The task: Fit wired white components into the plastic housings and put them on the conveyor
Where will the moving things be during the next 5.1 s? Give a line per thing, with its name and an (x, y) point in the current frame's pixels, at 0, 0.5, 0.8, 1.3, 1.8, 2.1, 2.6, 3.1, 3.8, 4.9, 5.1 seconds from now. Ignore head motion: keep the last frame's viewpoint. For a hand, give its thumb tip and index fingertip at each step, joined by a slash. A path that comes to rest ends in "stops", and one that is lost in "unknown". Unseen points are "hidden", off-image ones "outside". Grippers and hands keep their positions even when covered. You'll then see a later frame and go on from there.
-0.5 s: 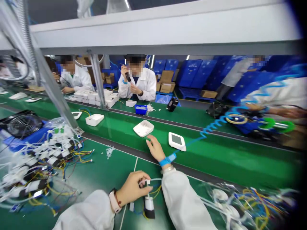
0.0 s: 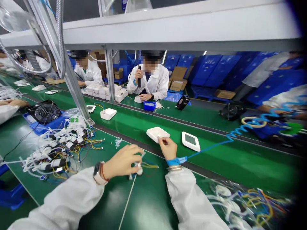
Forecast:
white pump with tubes and wires: (138, 169) (114, 166) (144, 171) (151, 172) (142, 167) (142, 166) (142, 166) (141, 165) (147, 165) stops
white plastic housing: (157, 134) (145, 173) (145, 184) (145, 184) (145, 184) (145, 184) (144, 179) (142, 180) stops
left hand: (141, 167)/(140, 165) (124, 164)/(119, 164) (140, 169)/(143, 167) (141, 169)/(141, 168) (133, 168)/(135, 167) (134, 170)/(136, 169) (137, 179)/(137, 168) (137, 181)/(141, 156) (137, 179)/(141, 156) stops
right hand: (159, 138)/(159, 143) (154, 180)/(156, 188) (140, 180)/(140, 160) (155, 173)/(154, 170) (144, 168)/(143, 165) (142, 170)/(144, 164) (140, 174)/(137, 173) (138, 173)/(136, 173) (156, 169)/(157, 167) (154, 175)/(151, 169) (154, 176)/(153, 176)

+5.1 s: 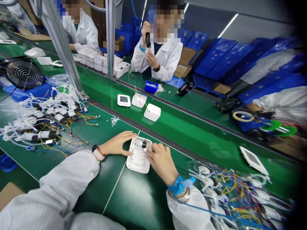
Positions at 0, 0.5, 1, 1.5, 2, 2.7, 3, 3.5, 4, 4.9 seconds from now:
white pump with tubes and wires: (141, 144) (142, 145) (144, 135) (130, 109) hidden hidden hidden hidden hidden hidden
white plastic housing: (139, 156) (140, 156) (139, 143) (130, 112) (132, 93) (140, 77) stops
white pump with tubes and wires: hidden hidden hidden hidden hidden hidden hidden (27, 120) outside outside
left hand: (132, 155)/(138, 136) (132, 156)/(139, 137) (132, 144)/(134, 130) (108, 118)/(108, 112) (114, 124)/(115, 117) (113, 139)/(118, 137) (44, 136)/(49, 132) (35, 115)/(26, 120) outside unknown
right hand: (149, 154)/(148, 154) (148, 143)/(146, 138) (148, 133)/(143, 133) (133, 110)/(132, 112) (122, 86)/(122, 85) (119, 118)/(120, 119) (119, 119)/(120, 120) (120, 119)/(120, 120) (120, 119)/(121, 121) (133, 126)/(132, 127)

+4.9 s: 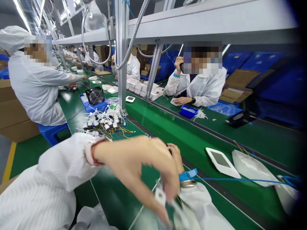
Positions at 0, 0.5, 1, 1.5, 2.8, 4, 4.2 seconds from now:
white pump with tubes and wires: (174, 214) (182, 212) (182, 192) (183, 196) (185, 200) (183, 197) (182, 198)
small clear ring: hidden hidden (247, 202) (189, 180) (192, 184) hidden hidden
left hand: outside/(163, 205) (189, 196)/(192, 193) (185, 175)/(186, 174) (186, 180)/(190, 181) (190, 185)/(193, 185) (187, 176)/(186, 180) (188, 176)/(186, 179)
right hand: (167, 150)/(165, 151) (203, 174)/(199, 175) (243, 201)/(237, 200) (192, 182)/(189, 182) (192, 183)/(191, 184) (203, 184)/(197, 194) (204, 184)/(197, 193)

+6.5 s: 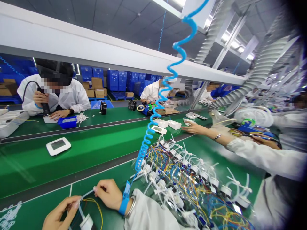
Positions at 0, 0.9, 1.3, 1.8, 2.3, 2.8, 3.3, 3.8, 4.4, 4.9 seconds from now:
white pump with tubes and wires: (86, 224) (88, 227) (88, 224) outside outside outside outside outside outside (71, 192)
white plastic housing: (1, 161) (1, 161) (1, 161) (1, 161) (1, 161) (22, 156) (46, 162) (77, 194) (64, 224) (64, 224)
right hand: (95, 188)/(97, 197) (94, 188)/(96, 198) (95, 185)/(96, 192) (95, 181)/(96, 188) (33, 170)/(33, 168) (32, 172)/(33, 163) (56, 159)/(59, 152) (83, 187)/(86, 172) (58, 222)/outside (79, 191)/(80, 185)

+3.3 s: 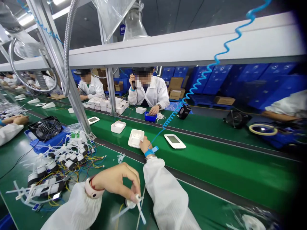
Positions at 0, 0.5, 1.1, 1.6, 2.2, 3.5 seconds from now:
white pump with tubes and wires: (131, 202) (137, 182) (158, 203) (161, 178) (155, 177) (156, 179)
white plastic housing: (136, 139) (153, 179) (157, 198) (157, 198) (157, 198) (154, 194)
left hand: (139, 203)/(139, 199) (142, 179)/(142, 176) (163, 185)/(163, 182) (149, 174)/(149, 172) (149, 179)/(149, 176) (150, 194)/(151, 167)
right hand: (141, 141)/(143, 137) (161, 178)/(163, 167) (165, 197)/(147, 192) (167, 182)/(165, 176) (159, 182)/(161, 179) (159, 181)/(156, 179)

